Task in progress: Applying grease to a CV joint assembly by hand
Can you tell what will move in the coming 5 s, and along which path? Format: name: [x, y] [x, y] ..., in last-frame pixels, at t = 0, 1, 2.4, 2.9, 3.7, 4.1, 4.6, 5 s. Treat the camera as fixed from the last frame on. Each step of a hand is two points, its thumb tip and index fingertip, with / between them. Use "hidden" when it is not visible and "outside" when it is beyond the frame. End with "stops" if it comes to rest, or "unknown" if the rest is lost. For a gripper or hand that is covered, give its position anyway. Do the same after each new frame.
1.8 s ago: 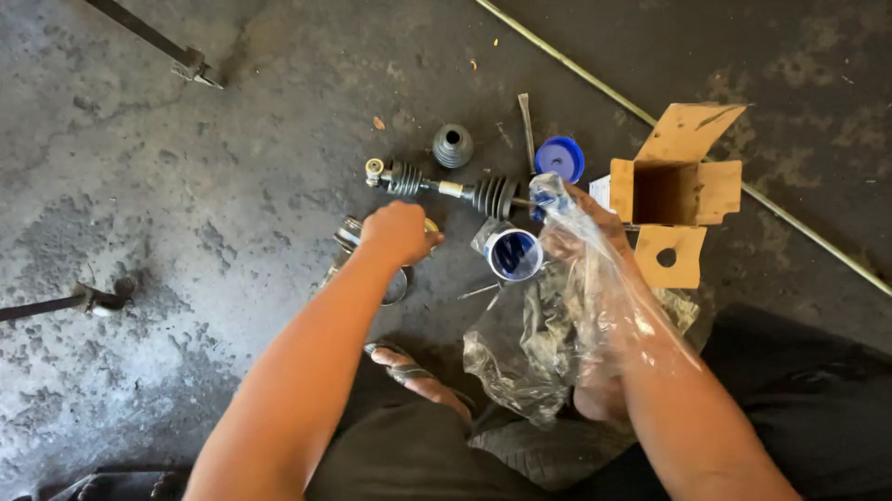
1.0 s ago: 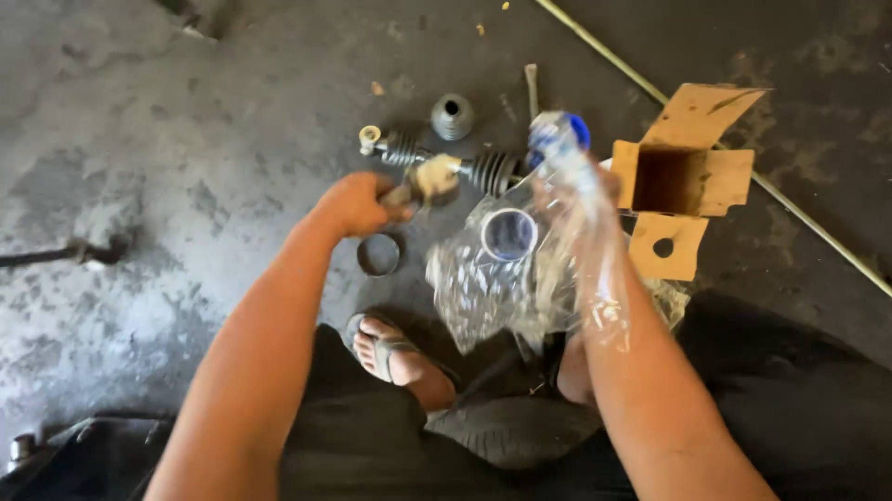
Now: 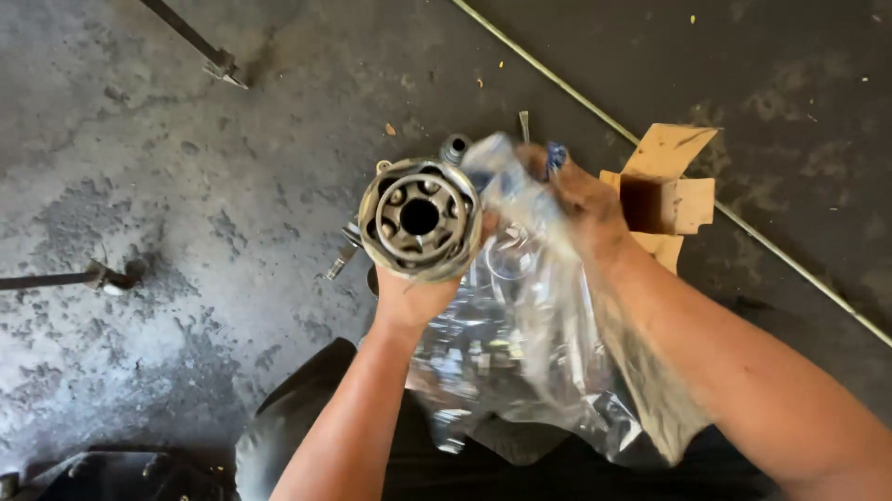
shiny metal CV joint: [420, 218] [465, 195] [466, 191] [474, 206] [482, 195] [485, 177] [482, 162] [473, 167]
clear plastic bag with blue grease: [513, 285] [512, 259] [559, 131] [553, 122] [547, 145] [541, 122] [536, 95] [530, 80]
oil-stained yellowish plastic wrapper: [648, 376] hidden [626, 272] stops
left hand: [492, 250]/[493, 201] [490, 248]/[484, 231] [460, 227]/[439, 205] [465, 234]/[447, 216] [462, 213]/[451, 228] [470, 198]/[456, 211] [471, 187]/[463, 192] [468, 188]/[462, 197]
right hand: [571, 162]/[525, 152] [535, 210]/[501, 174] [616, 162]/[606, 98] [585, 210]/[556, 155] [604, 164]/[587, 148] [560, 128]/[583, 133] [572, 110]/[599, 135] [539, 158]/[577, 166]

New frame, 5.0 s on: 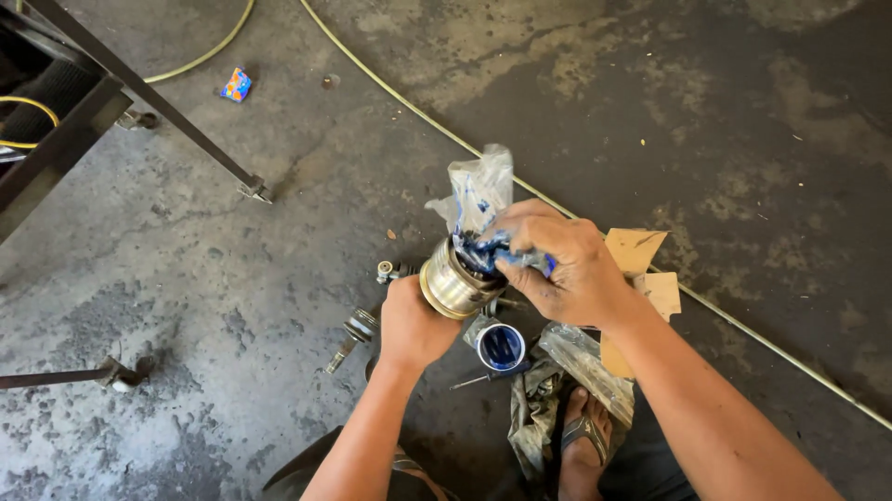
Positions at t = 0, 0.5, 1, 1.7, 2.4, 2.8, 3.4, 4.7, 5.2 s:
shiny metal CV joint: [460, 277] [465, 284] [465, 279] [467, 282] [465, 290] [471, 294] [469, 294] [472, 288] [475, 287]
clear plastic bag with blue grease: [485, 212] [500, 226] [508, 239] [514, 239] [509, 232] [517, 259] [523, 261] [520, 283] [528, 263]
left hand: [456, 292]/[452, 300] [462, 296]/[456, 302] [458, 294]/[455, 297] [456, 294]/[453, 299] [468, 308]/[462, 310] [475, 307]/[471, 310] [467, 312]/[462, 315] [475, 307]/[461, 310] [467, 321]/[456, 300]
right hand: [495, 259]/[521, 264] [495, 276]/[509, 268] [511, 233]/[530, 241] [518, 256]/[535, 258] [507, 280]/[523, 273] [531, 249]/[532, 240] [522, 304]/[528, 294] [527, 259]/[514, 264] [554, 244]/[549, 230]

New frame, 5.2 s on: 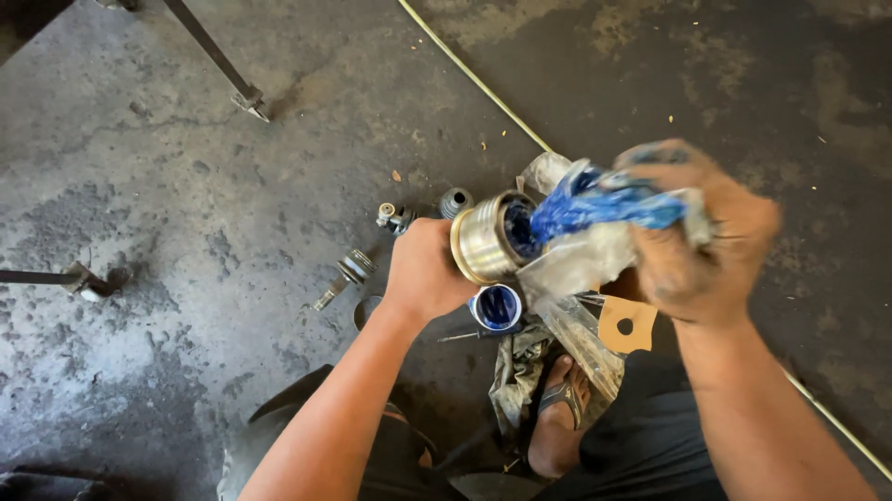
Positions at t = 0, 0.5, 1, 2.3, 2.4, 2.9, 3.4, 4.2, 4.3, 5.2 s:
shiny metal CV joint: [495, 238] [470, 229] [484, 246] [483, 263] [483, 263] [460, 248] [463, 246] [462, 239] stops
clear plastic bag with blue grease: [585, 223] [542, 189] [582, 189] [618, 241] hidden [594, 260] [557, 266] [598, 268] [599, 261] hidden
left hand: [482, 274]/[471, 249] [476, 257]/[464, 221] [470, 274]/[459, 251] [476, 275]/[447, 265] [473, 269]/[461, 259] [468, 256]/[451, 253] [470, 241]/[467, 232] [467, 238]/[440, 254] [466, 238]/[438, 256] [475, 235]/[460, 233]
right hand: [622, 204]/[618, 188] [566, 268]/[534, 240] [558, 287]/[554, 277] [532, 299]/[545, 293] [530, 302]/[519, 304] [586, 291]/[573, 279] [548, 303]/[527, 309] [562, 292]/[549, 277] [555, 295]/[530, 277] [546, 317]/[511, 295]

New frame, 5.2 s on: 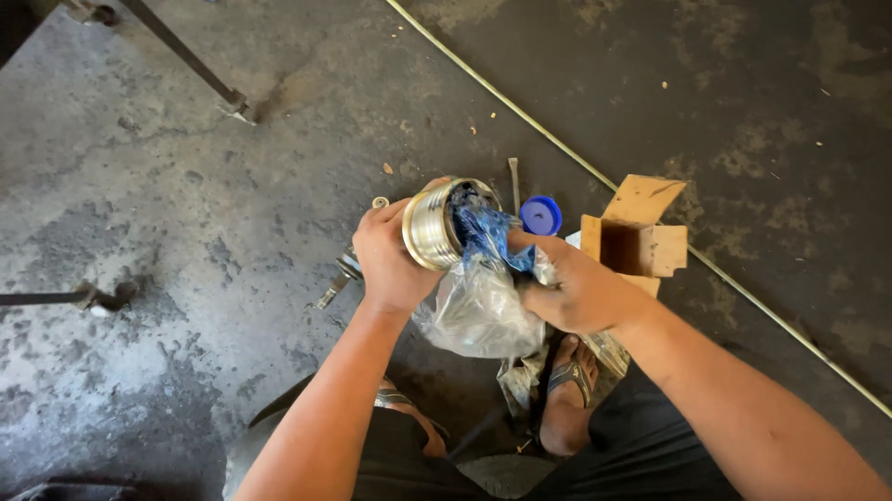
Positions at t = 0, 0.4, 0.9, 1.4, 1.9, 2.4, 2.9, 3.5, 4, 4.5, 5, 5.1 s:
shiny metal CV joint: [449, 224] [448, 232] [445, 227] [355, 164] [370, 195] [482, 218] [516, 201] [512, 218] [516, 212] [507, 200] [511, 191] [508, 193]
clear plastic bag with blue grease: [485, 278] [522, 247] [560, 278] [491, 248] [457, 243] [469, 259] [480, 274] stops
oil-stained yellowish plastic wrapper: [608, 351] [608, 351] [608, 351] [608, 351] [608, 351] [608, 351] [626, 299] [684, 313] stops
left hand: [459, 222]/[443, 221] [450, 242]/[434, 242] [447, 235]/[432, 244] [390, 196]/[328, 176] [413, 232]/[352, 172] [490, 234]/[460, 238] [510, 213]/[483, 215] [530, 203]/[521, 187] [537, 211]/[525, 189] [519, 202]/[504, 205] [522, 213]/[509, 201] [521, 215]/[509, 199]
right hand: [537, 299]/[499, 279] [546, 278]/[517, 259] [535, 287]/[533, 293] [498, 245]/[487, 236] [459, 277]/[467, 269] [453, 293]/[464, 290] [511, 278]/[510, 268] [521, 299]/[523, 293] [508, 307]/[506, 287] [639, 219]/[606, 148] [622, 277]/[633, 274] [626, 276]/[624, 269]

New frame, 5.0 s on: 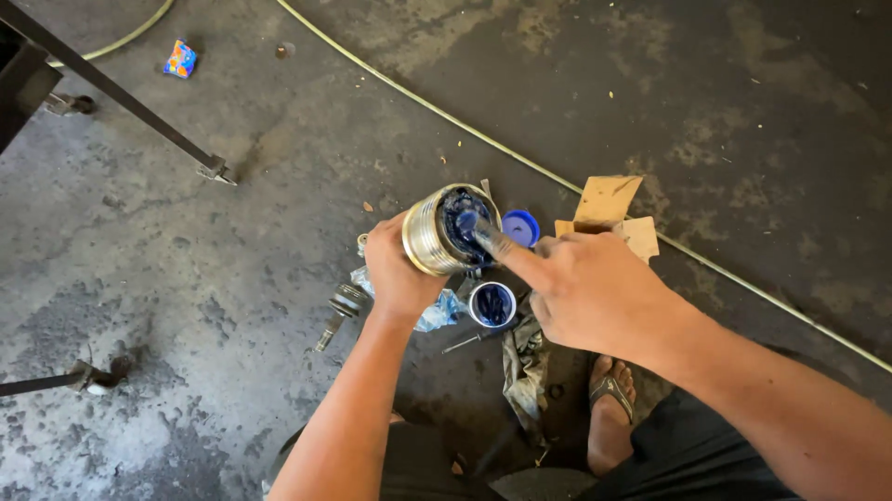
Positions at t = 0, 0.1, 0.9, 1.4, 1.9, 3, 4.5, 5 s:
shiny metal CV joint: [450, 230] [449, 232] [461, 253] [466, 268] [462, 261] [446, 239] stops
left hand: [464, 249]/[450, 239] [464, 250]/[450, 237] [459, 275]/[453, 252] [455, 272]/[467, 230] [450, 272]/[463, 227] [442, 243]/[413, 256] [445, 244]/[430, 256] [457, 245]/[448, 253]
right hand: [555, 293]/[561, 289] [558, 292]/[553, 286] [570, 290]/[493, 256] [545, 339]/[478, 310] [566, 335]/[536, 341] [511, 336]/[488, 318] [552, 262]/[537, 228] [528, 300]/[479, 228]

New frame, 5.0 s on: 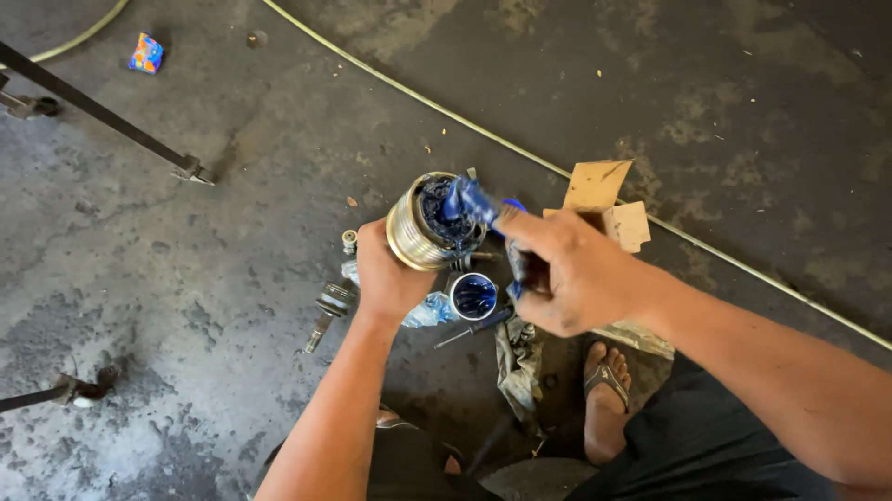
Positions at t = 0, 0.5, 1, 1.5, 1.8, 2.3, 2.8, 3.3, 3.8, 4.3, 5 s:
shiny metal CV joint: [435, 221] [445, 231] [457, 245] [458, 248] [451, 246] [447, 243] [452, 257] [450, 261] [422, 224] [448, 233] [454, 240]
left hand: [446, 232]/[437, 240] [443, 241]/[429, 245] [450, 268]/[448, 225] [447, 275]/[448, 237] [445, 274]/[440, 251] [444, 269]/[438, 254] [438, 268]/[441, 244] [450, 278]/[428, 270] [422, 248]/[413, 241] [442, 252]/[420, 252] [446, 255]/[428, 256]
right hand: [519, 290]/[467, 215] [549, 299]/[479, 258] [571, 283]/[514, 254] [564, 315]/[480, 269] [566, 274]/[507, 240] [557, 317]/[477, 262] [540, 334]/[464, 290] [566, 306]/[508, 304] [507, 302]/[508, 310] [501, 307]/[504, 305] [506, 343]/[500, 319]

